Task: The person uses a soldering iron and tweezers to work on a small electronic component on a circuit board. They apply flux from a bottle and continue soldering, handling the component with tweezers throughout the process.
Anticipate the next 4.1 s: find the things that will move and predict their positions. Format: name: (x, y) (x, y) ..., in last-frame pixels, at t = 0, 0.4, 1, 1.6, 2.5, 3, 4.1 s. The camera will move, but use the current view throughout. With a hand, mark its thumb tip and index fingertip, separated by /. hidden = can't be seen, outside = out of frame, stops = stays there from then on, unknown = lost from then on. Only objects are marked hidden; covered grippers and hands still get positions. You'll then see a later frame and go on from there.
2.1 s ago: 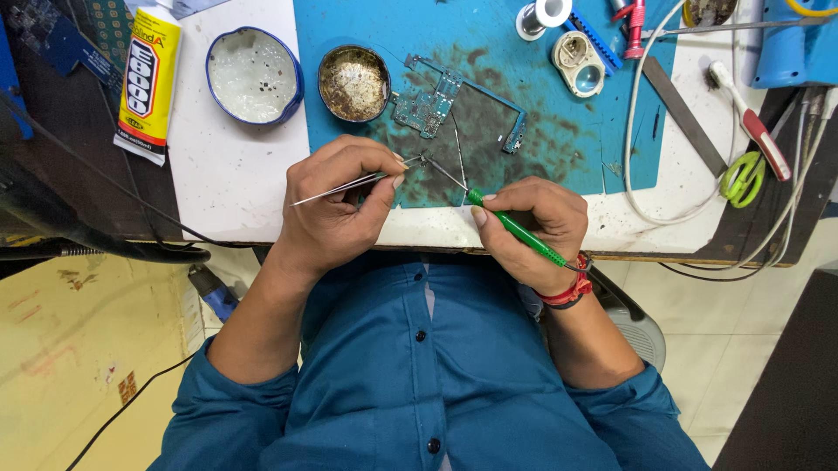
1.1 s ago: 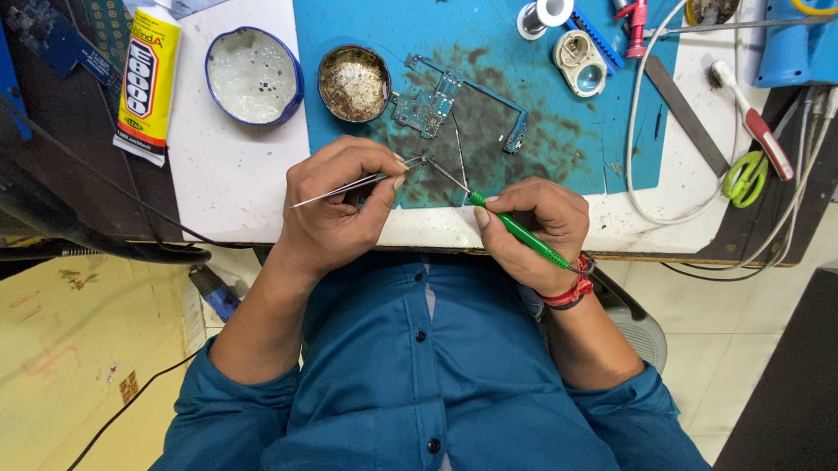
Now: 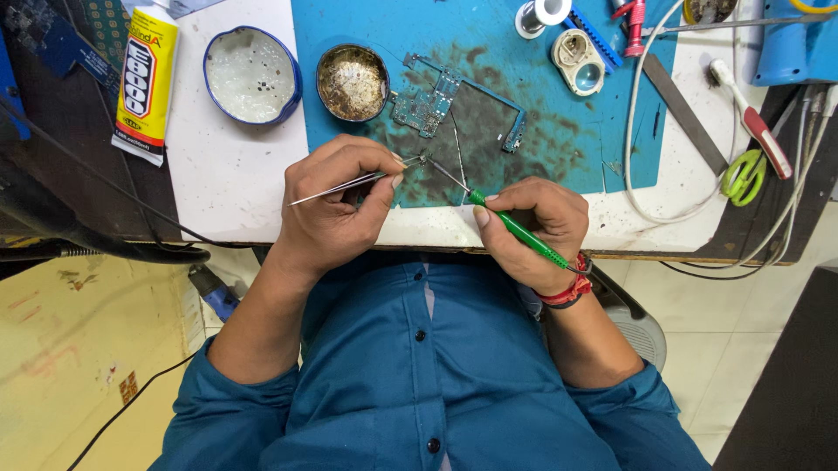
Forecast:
metal tweezers: (355, 182) (354, 181) (355, 181) (356, 183) (336, 171) (333, 169) (337, 197)
left hand: (395, 176)/(395, 170) (393, 176)/(396, 168) (394, 176)/(397, 167) (396, 176)/(397, 168) (382, 162)/(377, 156) (380, 157)/(375, 138) (378, 174)/(373, 167)

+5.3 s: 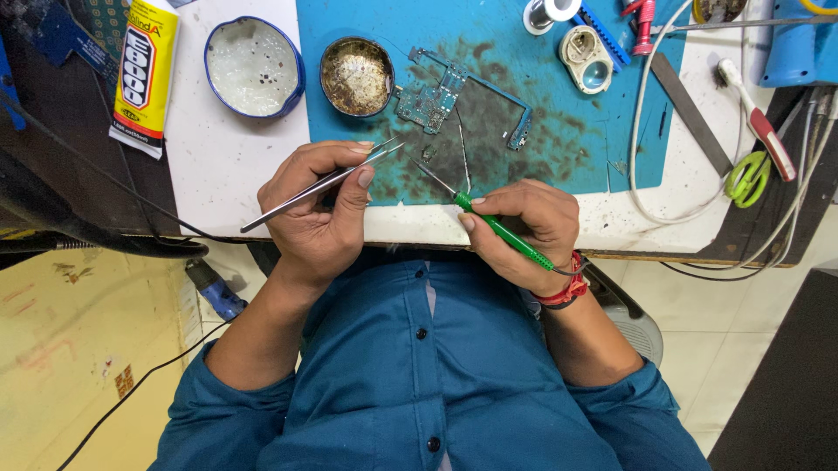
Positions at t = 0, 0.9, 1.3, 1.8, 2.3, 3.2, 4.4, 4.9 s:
metal tweezers: (323, 186) (363, 195) stops
left hand: (368, 164)/(360, 153) (399, 180)/(400, 171) stops
right hand: (467, 215)/(480, 205) (485, 207)/(496, 205) stops

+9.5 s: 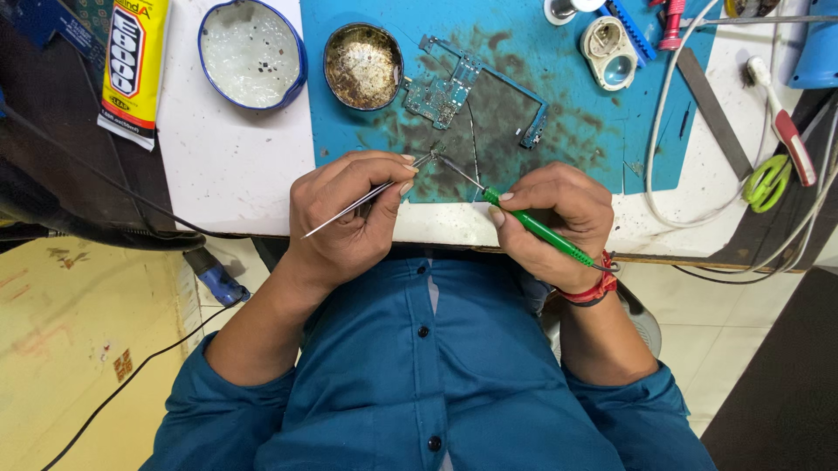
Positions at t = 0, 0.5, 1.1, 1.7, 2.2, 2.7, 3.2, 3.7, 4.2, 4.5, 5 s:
metal tweezers: (368, 196) (369, 197) (368, 195) (346, 179) (347, 174) (344, 182) (305, 167) (295, 167) (322, 175) (465, 212) (499, 181)
green soldering iron: (520, 215) (520, 214) (520, 214) (595, 190) (613, 212) (751, 98) (738, 87) (799, 104) (785, 158) (734, 163) (667, 206)
flat metal file: (714, 115) (714, 115) (714, 115) (714, 115) (714, 115) (719, 66) (710, 68) (776, 70) (714, 126) (622, 126) (629, 122)
tiny electronic component: (435, 154) (434, 154) (434, 152) (445, 140) stops
red and white toothbrush: (782, 120) (782, 120) (782, 120) (782, 120) (782, 120) (782, 120) (782, 120) outside outside outside outside
left hand: (405, 179)/(406, 174) (408, 180)/(407, 174) (405, 180)/(407, 171) (396, 163)/(382, 147) (390, 155)/(382, 140) (368, 165)/(363, 137) (336, 147)/(321, 120) (326, 146)/(307, 125) (356, 159)/(345, 130) (496, 209)/(512, 189) (533, 173)/(548, 154)
right hand: (500, 208)/(509, 202) (500, 210)/(509, 200) (502, 209)/(510, 201) (632, 185)/(607, 185) (644, 197)/(620, 201) (726, 107)/(757, 74) (719, 98)/(731, 81) (807, 110)/(795, 93) (771, 153)/(757, 144) (678, 147)/(718, 101) (657, 187)/(668, 181)

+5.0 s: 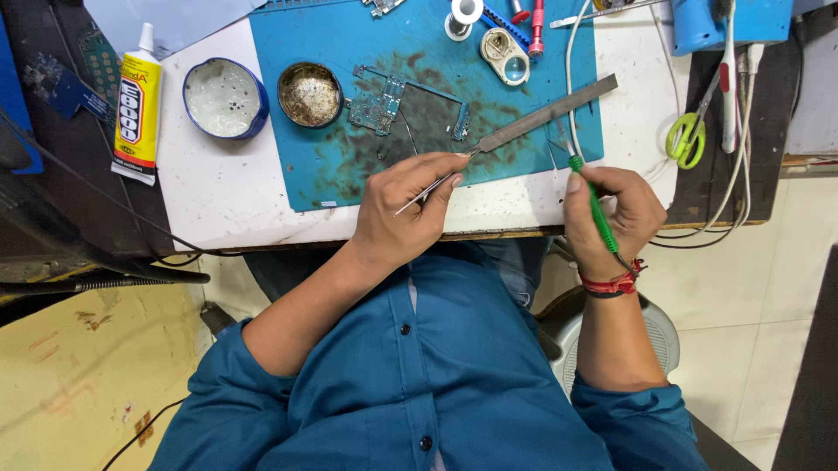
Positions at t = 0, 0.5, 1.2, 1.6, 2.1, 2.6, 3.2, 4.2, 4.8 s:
metal tweezers: (431, 187) (433, 190) (433, 194) (436, 193) (302, 212) (323, 220) stops
green soldering iron: (591, 196) (631, 187) (605, 206) (564, 226) (453, 221) stops
tiny electronic component: (382, 154) (382, 154) (382, 154) (382, 154) (382, 154) (365, 170) stops
left hand: (458, 177)/(465, 160) (454, 178)/(464, 163) (453, 181)/(466, 163) (450, 185)/(461, 165) (331, 195)/(328, 184) (346, 203)/(345, 197) stops
right hand: (578, 181)/(586, 175) (615, 156)/(614, 162) (600, 175)/(589, 182) (552, 197)/(552, 196) (435, 213)/(443, 204) stops

